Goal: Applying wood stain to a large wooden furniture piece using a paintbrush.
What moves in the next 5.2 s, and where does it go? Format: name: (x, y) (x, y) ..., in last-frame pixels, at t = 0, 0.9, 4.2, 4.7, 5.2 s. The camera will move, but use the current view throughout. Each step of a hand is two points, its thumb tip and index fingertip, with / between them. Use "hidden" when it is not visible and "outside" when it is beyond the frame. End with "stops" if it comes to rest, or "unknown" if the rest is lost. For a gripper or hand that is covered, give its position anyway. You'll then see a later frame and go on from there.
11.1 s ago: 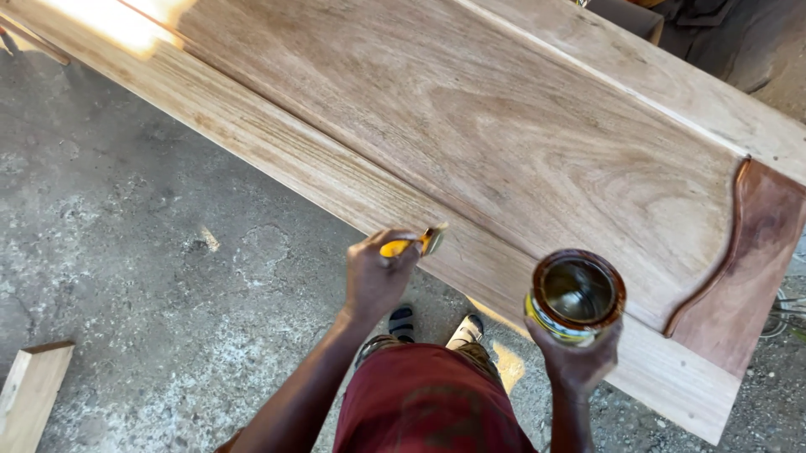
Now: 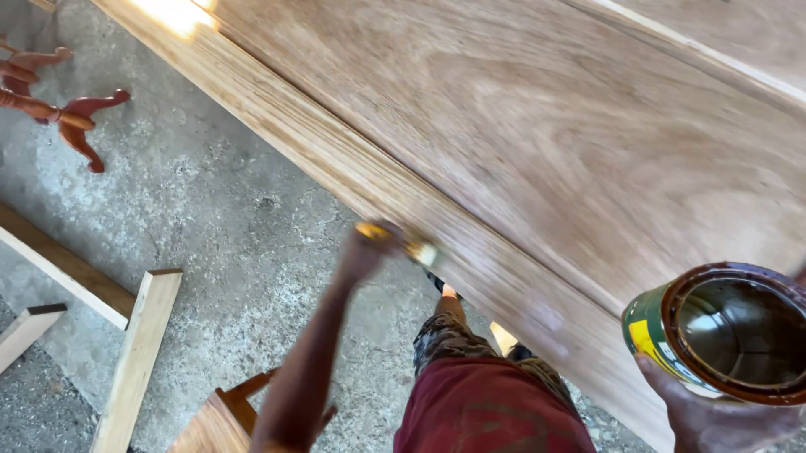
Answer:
paintbrush with yellow handle: (399, 242) (502, 309) (423, 277) (502, 321) (465, 222)
open green and yellow can of wood stain: (723, 335) (756, 393) hidden hidden hidden
left hand: (395, 238)/(400, 234) (506, 307)/(508, 304) (424, 276)/(428, 275) (509, 332)/(504, 313) (490, 228)/(484, 220)
right hand: (661, 402)/(711, 409) (675, 402)/(744, 417) unknown

